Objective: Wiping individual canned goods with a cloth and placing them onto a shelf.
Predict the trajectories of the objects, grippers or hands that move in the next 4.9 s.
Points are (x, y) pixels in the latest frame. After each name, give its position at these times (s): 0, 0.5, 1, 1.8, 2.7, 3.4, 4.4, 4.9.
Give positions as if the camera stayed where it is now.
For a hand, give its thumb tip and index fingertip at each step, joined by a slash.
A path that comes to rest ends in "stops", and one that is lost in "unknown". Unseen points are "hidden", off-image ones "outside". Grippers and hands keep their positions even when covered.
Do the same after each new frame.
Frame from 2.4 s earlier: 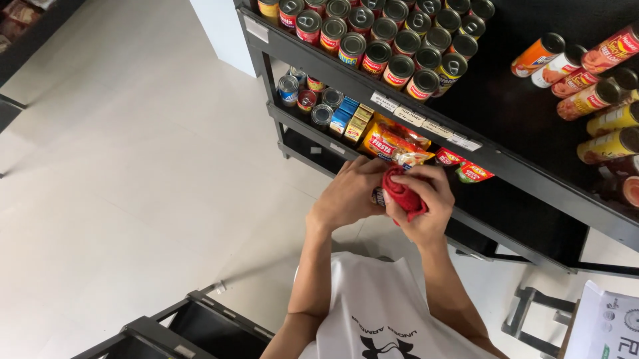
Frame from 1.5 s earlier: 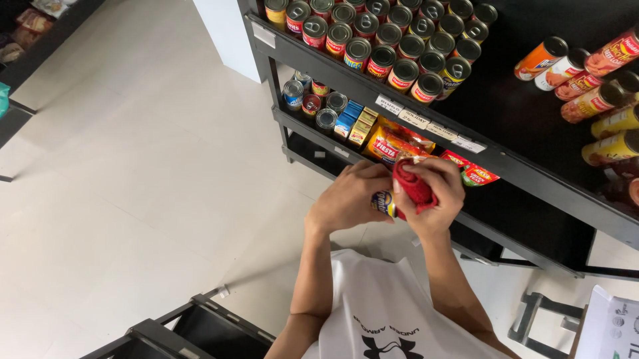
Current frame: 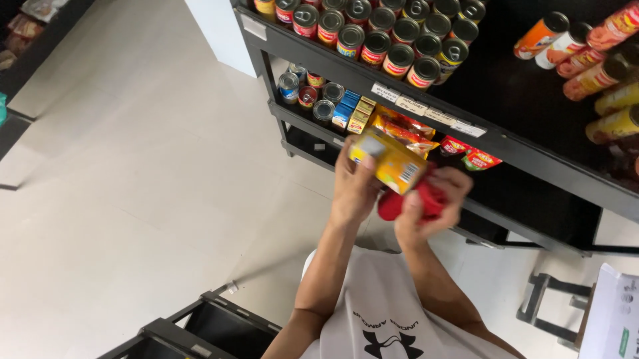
red cloth: (414, 201) (451, 165) (519, 142) (512, 143) outside outside outside outside
yellow pull-tab can with blue lettering: (387, 162) (369, 125) (417, 95) (393, 100) (346, 42) stops
left hand: (375, 162)/(376, 140) (384, 112)/(366, 80) (482, 86)/(467, 49) (453, 93)/(438, 69) outside outside outside outside
right hand: (423, 193)/(446, 178) (441, 154)/(461, 147) (511, 127)/(533, 122) (502, 129)/(523, 123) outside outside outside outside

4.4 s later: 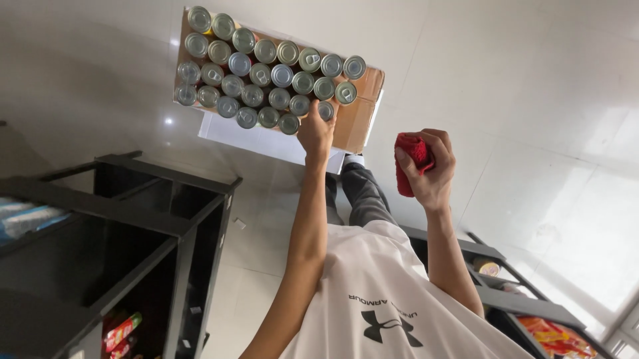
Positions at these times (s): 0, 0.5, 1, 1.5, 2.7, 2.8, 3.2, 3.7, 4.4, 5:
red cloth: (411, 162) (328, 122) (164, 246) outside outside outside outside outside outside outside
yellow-orange can: (326, 111) (249, 170) (187, 277) outside outside outside hidden outside outside outside
left hand: (334, 116)/(315, 100) (241, 188)/(210, 144) (162, 262)/(176, 241) outside outside outside outside outside outside outside
right hand: (396, 152)/(409, 141) (316, 120)/(324, 88) (165, 260)/(138, 250) outside outside outside outside outside outside outside

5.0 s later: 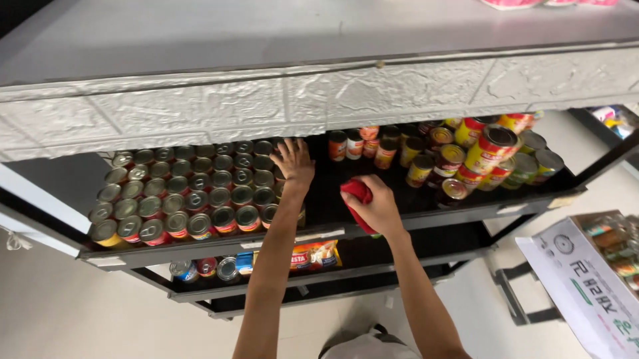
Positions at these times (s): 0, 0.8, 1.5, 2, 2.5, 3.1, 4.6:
red cloth: (357, 202) outside outside outside outside outside outside
yellow-orange can: (269, 136) (218, 120) stops
left hand: (312, 154)/(297, 137) (626, 276)/(621, 268) outside (571, 274)/(578, 278) outside outside (610, 310)/(611, 283)
right hand: (343, 195)/(352, 181) (625, 303)/outside outside outside outside outside outside

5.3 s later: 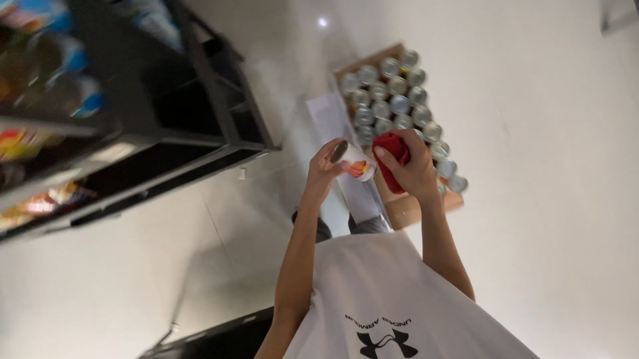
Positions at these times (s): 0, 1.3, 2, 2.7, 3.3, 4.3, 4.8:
red cloth: (390, 159) outside outside outside outside outside outside
white and red can: (352, 161) outside outside outside outside outside outside
left hand: (353, 165)/(344, 143) outside outside outside outside outside outside
right hand: (379, 150)/(392, 132) outside outside outside outside outside outside

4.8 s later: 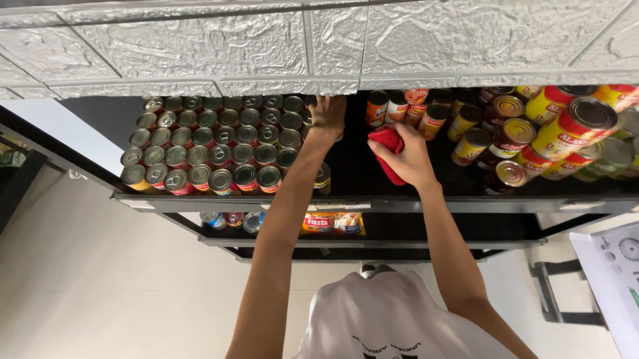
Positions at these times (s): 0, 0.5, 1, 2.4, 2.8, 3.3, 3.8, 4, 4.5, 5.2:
red cloth: (388, 152) (449, 242) outside outside outside outside outside outside outside outside
white and red can: (249, 129) (150, 122) stops
left hand: (340, 118)/(340, 95) (413, 230)/(410, 207) (568, 343)/(572, 323) outside outside outside outside outside outside outside
right hand: (372, 143)/(384, 133) (436, 229)/(448, 217) outside outside outside outside outside outside outside outside

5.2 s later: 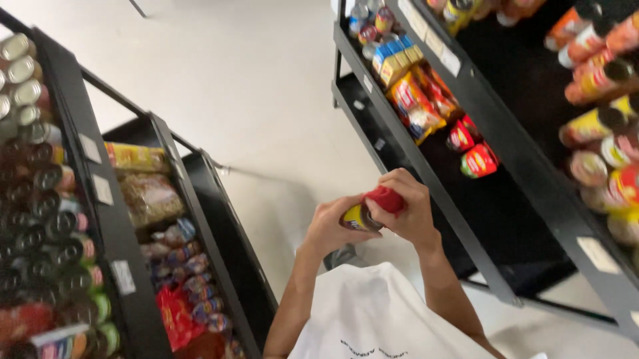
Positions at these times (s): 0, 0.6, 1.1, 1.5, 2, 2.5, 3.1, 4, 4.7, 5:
red cloth: (385, 200) (402, 82) (413, 48) (472, 38) (484, 30) (440, 114) (422, 349) outside outside outside
yellow pull-tab can with blue lettering: (360, 217) (360, 87) outside (475, 8) (469, 38) (474, 26) (474, 26) hidden hidden hidden
left hand: (375, 231)/(367, 194) (332, 76)/(351, 70) outside (477, 17)/outside (463, 48)/(490, 10) (441, 72)/(453, 53) (437, 284)/(457, 280) outside outside outside
right hand: (368, 205)/(376, 191) (400, 74)/(417, 72) (418, 35)/(438, 41) (484, 14)/(500, 25) (492, 5)/(510, 13) (447, 94)/(464, 106) (442, 342)/outside outside outside outside

